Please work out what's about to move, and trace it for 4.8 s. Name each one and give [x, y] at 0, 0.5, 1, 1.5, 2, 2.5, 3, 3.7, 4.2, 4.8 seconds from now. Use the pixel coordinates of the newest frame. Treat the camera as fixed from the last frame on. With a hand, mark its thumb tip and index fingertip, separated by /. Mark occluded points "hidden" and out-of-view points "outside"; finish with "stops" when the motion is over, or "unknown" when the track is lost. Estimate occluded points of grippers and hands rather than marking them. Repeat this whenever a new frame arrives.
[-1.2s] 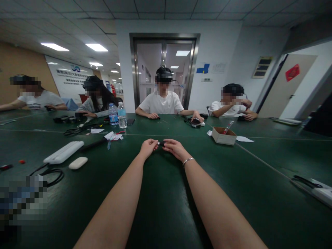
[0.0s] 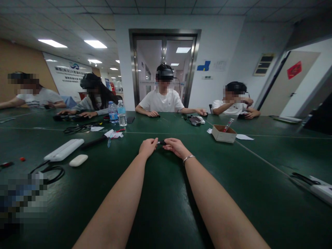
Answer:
left hand: [158, 138]/[157, 147] [159, 140]/[158, 144] [158, 140]/[158, 140] stops

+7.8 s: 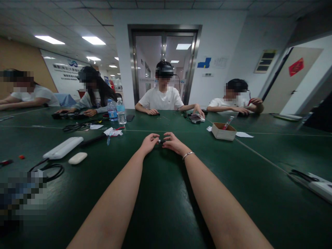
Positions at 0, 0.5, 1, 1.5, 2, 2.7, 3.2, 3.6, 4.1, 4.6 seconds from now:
left hand: [158, 138]/[159, 136] [159, 139]/[159, 137] [158, 138]/[160, 139] [158, 139]/[160, 140] [158, 140]/[161, 140] [159, 141]/[161, 140] [162, 139]/[158, 140] [161, 139]/[157, 141] [159, 137]/[156, 143] [160, 138]/[155, 145]
right hand: [162, 142]/[164, 136] [162, 143]/[162, 138] [161, 145]/[160, 141] [162, 146]/[160, 141] [162, 145]/[160, 141] [162, 145]/[160, 141] [158, 147]/[159, 143] [157, 147]/[160, 144] [160, 146]/[160, 143] [155, 146]/[155, 143]

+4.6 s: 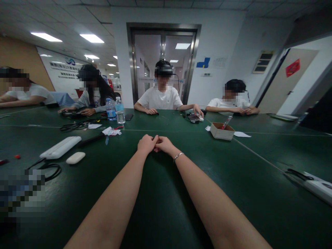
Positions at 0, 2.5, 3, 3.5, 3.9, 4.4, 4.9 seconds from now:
left hand: [159, 138]/[154, 145] [161, 145]/[161, 144] [161, 145]/[161, 144] [160, 142]/[159, 141] [157, 135]/[155, 137] [155, 137]/[154, 135] [156, 139]/[156, 137]

